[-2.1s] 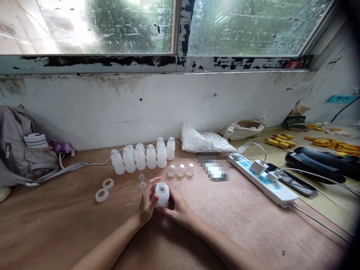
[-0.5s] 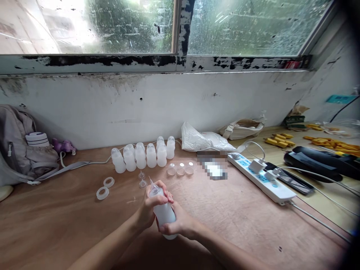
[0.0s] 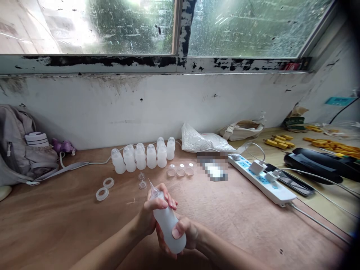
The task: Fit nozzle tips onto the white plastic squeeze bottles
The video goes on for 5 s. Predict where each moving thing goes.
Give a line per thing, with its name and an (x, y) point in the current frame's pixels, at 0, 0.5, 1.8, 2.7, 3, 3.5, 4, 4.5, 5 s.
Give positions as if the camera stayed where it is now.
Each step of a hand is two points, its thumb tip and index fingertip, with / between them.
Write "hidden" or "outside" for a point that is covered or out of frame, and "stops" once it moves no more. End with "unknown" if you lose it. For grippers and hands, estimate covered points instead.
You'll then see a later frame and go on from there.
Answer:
white plastic squeeze bottle: (170, 229) (162, 197) (166, 209) (162, 201) (160, 200) (159, 202) (158, 205) (159, 207) (153, 198)
white collar with clear nozzle: (157, 197) (164, 176) (178, 193) (179, 197) (178, 201) (177, 203) (177, 206) (177, 208) (171, 196)
clear dome cap: (190, 170) (190, 170) (184, 189) (186, 197) (185, 202) (185, 204) (183, 205) (182, 209) (179, 197)
left hand: (166, 206)/(165, 201) (159, 178)/(168, 183) (176, 208)/(172, 199) (153, 180)/(160, 187) (150, 181)/(157, 193) (151, 183)/(155, 194) (152, 186)/(156, 197) (153, 188)/(160, 198) (149, 194)/(149, 186)
right hand: (172, 232)/(162, 238) (173, 185)/(164, 191) (184, 177)/(194, 188) (181, 189)/(175, 190) (179, 186)/(173, 189) (176, 189)/(175, 195) (176, 191)/(174, 198) (175, 192)/(174, 198) (175, 177)/(173, 180)

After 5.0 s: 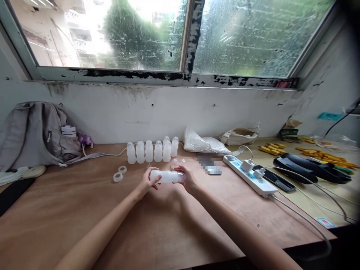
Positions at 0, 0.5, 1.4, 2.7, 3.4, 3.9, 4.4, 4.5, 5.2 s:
white plastic squeeze bottle: (161, 177) (149, 138) (158, 142) (160, 138) stops
white collar with clear nozzle: (175, 177) (161, 130) (159, 137) stops
clear dome cap: (181, 178) (165, 128) (159, 135) stops
white collar ring: (118, 177) (118, 177) (118, 177) (155, 172) (157, 173) (158, 172) (159, 173) (158, 174) (157, 177)
clear nozzle tip: (150, 172) (150, 172) (150, 172) (164, 171) (158, 172) (158, 171) (159, 172) (158, 173) (157, 176)
left hand: (159, 173)/(158, 169) (134, 171)/(132, 168) (126, 173)/(126, 172) (157, 176)/(156, 168) (159, 176)/(157, 169) (158, 173)/(156, 168) (159, 176)/(158, 170) (159, 176)/(158, 171) (158, 179)/(158, 175)
right hand: (178, 164)/(177, 167) (161, 129)/(162, 127) (157, 136)/(157, 135) (166, 173)/(162, 166) (163, 180)/(159, 165) (164, 170)/(162, 168) (161, 174)/(160, 170) (161, 175)/(159, 171) (160, 177)/(159, 175)

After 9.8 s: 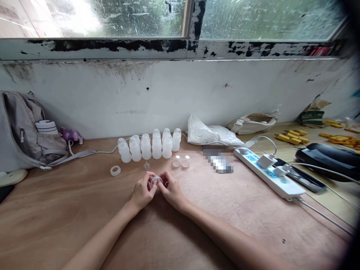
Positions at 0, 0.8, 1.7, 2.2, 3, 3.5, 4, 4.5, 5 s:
white collar ring: (156, 181) (151, 181) (147, 180) (146, 179) (147, 179) (145, 174) (149, 172) stops
clear nozzle tip: (156, 179) (150, 182) (148, 174) (147, 172) (147, 173) (143, 168) (143, 171) (143, 173) (142, 169)
white plastic squeeze bottle: hidden hidden hidden hidden (143, 124) (163, 169) (164, 172) (160, 177) (161, 178)
left hand: (155, 183)/(156, 180) (152, 180)/(151, 175) (150, 176)/(153, 178) (147, 173)/(150, 176) (147, 172)/(150, 176) (144, 171)/(146, 170) (144, 171)/(146, 167) (149, 174)/(148, 170) (143, 171)/(146, 166)
right hand: (159, 181)/(159, 181) (158, 180)/(155, 176) (155, 161)/(155, 164) (142, 130)/(143, 128) (141, 117)/(145, 114) (164, 162)/(162, 156) (161, 178)/(163, 163) (167, 182)/(159, 166) (161, 185)/(162, 172)

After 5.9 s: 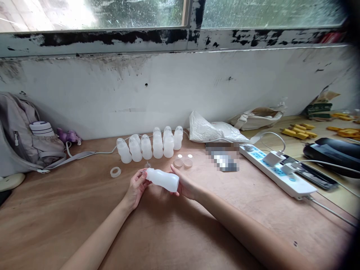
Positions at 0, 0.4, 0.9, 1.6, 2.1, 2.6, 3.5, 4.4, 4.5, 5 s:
white collar ring: (149, 174) (147, 172) (147, 171) (142, 176) (140, 183) (151, 211) (159, 165) (166, 170) (167, 169) (160, 165)
clear nozzle tip: (144, 173) (141, 172) (142, 173) (136, 176) (132, 181) (148, 204) (159, 157) (171, 164) (171, 165) (166, 162)
white plastic squeeze bottle: (166, 181) (161, 169) (161, 167) (157, 175) (157, 188) (160, 233) (161, 184) (155, 185) (156, 182) (147, 174)
left hand: (146, 173)/(148, 170) (144, 170)/(146, 168) (144, 170)/(148, 168) (141, 171)/(143, 172) (146, 178)/(144, 178) (169, 220)/(166, 215) (148, 169)/(151, 168) (153, 174)/(160, 174) (159, 180)/(159, 172) (148, 171)/(147, 167)
right hand: (172, 164)/(161, 176) (171, 170)/(165, 161) (172, 168)/(168, 155) (163, 179)/(163, 169) (156, 198)/(157, 178) (157, 260)/(157, 248) (160, 177)/(155, 173) (165, 171)/(167, 169) (165, 171)/(169, 169) (179, 159)/(180, 153)

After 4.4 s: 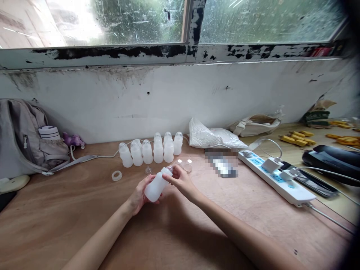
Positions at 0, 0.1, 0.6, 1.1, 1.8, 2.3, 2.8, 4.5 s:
white collar ring: (166, 174) (166, 173) (160, 169) (163, 173) (167, 186) (174, 203) (172, 195) hidden
clear nozzle tip: (170, 168) (171, 169) (166, 166) (169, 170) (174, 186) (181, 203) (178, 194) hidden
white plastic squeeze bottle: (155, 188) (156, 185) (147, 177) (146, 179) (152, 187) (156, 204) (155, 197) hidden
clear dome cap: (179, 163) (179, 163) (179, 161) (170, 169) (174, 185) (182, 202) (180, 196) hidden
left hand: (153, 177)/(160, 178) (158, 183)/(159, 176) (148, 175)/(147, 171) (146, 176)/(146, 172) (151, 183)/(150, 181) (152, 198)/(154, 198) (151, 189)/(152, 190) (137, 176)/(140, 173)
right hand: (165, 174)/(166, 173) (165, 174)/(169, 173) (179, 163)/(180, 158) (172, 169)/(174, 167) (172, 178)/(170, 185) (181, 194)/(174, 202) (176, 184)/(173, 193) unknown

